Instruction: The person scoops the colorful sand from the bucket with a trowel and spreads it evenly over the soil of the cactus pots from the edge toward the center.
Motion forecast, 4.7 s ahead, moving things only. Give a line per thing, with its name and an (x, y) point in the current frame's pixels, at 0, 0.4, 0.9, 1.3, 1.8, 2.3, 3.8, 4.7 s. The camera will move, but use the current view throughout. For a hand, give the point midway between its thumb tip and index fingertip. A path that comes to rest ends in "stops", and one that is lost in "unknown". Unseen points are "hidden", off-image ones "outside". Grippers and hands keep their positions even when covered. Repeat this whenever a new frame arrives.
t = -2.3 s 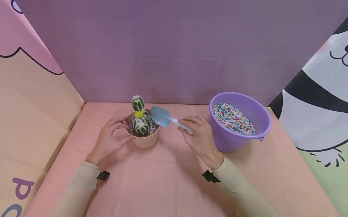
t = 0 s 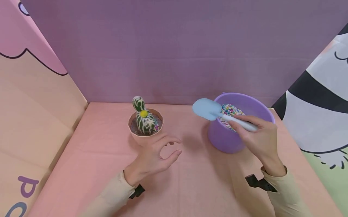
light blue trowel: (219, 114) (230, 115) (243, 115) (251, 121) (259, 128) (246, 126) (251, 119) (252, 118)
left hand: (187, 146) (199, 140) (211, 130) (220, 123) (226, 122) (226, 122) (226, 121) (216, 123)
right hand: (237, 120) (248, 121) (261, 120) (268, 123) (273, 128) (257, 125) (268, 124) (270, 123)

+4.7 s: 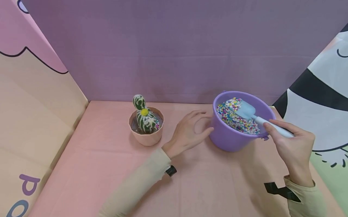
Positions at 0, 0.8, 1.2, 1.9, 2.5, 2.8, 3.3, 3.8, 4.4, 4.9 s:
light blue trowel: (253, 116) (239, 115) (228, 115) (203, 116) (186, 119) (180, 120) (177, 121) stops
left hand: (217, 122) (197, 136) (173, 140) (138, 126) (140, 127) (142, 127) (142, 129) stops
right hand: (271, 121) (258, 121) (247, 120) (222, 121) (203, 123) (196, 123) (191, 124) stops

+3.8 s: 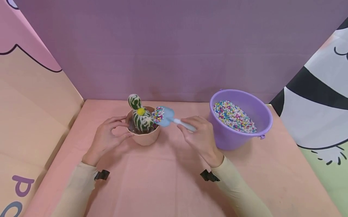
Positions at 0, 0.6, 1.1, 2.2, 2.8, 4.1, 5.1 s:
left hand: (139, 129) (140, 131) (140, 130) (141, 131) (142, 136) (143, 138) (144, 139)

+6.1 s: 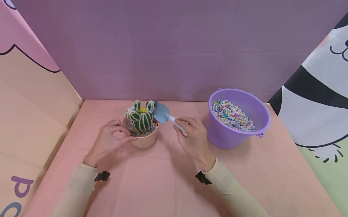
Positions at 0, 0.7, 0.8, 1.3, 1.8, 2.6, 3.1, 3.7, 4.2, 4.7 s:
light blue trowel: (169, 116) (170, 116) (171, 115) (188, 112) (210, 111) (240, 113) (251, 122) (264, 124) (242, 121) (243, 121)
left hand: (141, 137) (143, 137) (142, 136) (151, 138) (172, 138) (207, 129) (220, 123) (224, 119) stops
right hand: (181, 122) (183, 121) (185, 121) (206, 117) (227, 115) (257, 117) (268, 122) (277, 123) (253, 121) (256, 120)

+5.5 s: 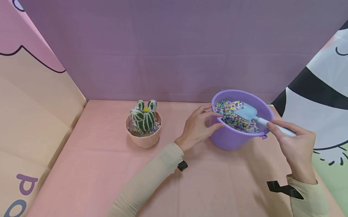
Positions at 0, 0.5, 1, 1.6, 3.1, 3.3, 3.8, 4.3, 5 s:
light blue trowel: (255, 118) (255, 117) (250, 116) (236, 118) (194, 125) (187, 125) (179, 123) (177, 121) (175, 121)
left hand: (227, 120) (227, 120) (219, 119) (206, 125) (148, 135) (139, 132) (138, 129) (138, 131) (139, 133)
right hand: (273, 122) (274, 122) (270, 122) (255, 124) (212, 129) (205, 128) (195, 125) (192, 123) (189, 124)

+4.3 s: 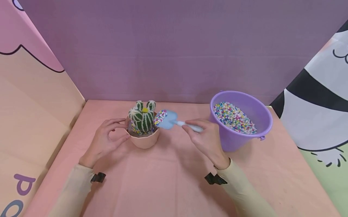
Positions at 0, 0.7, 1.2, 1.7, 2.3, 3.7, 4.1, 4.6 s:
left hand: (137, 132) (138, 133) (140, 136) (141, 137) (139, 134) (140, 136) stops
right hand: (190, 124) (188, 125) (188, 125) (187, 125) (187, 126) (183, 127) (183, 128) (185, 126)

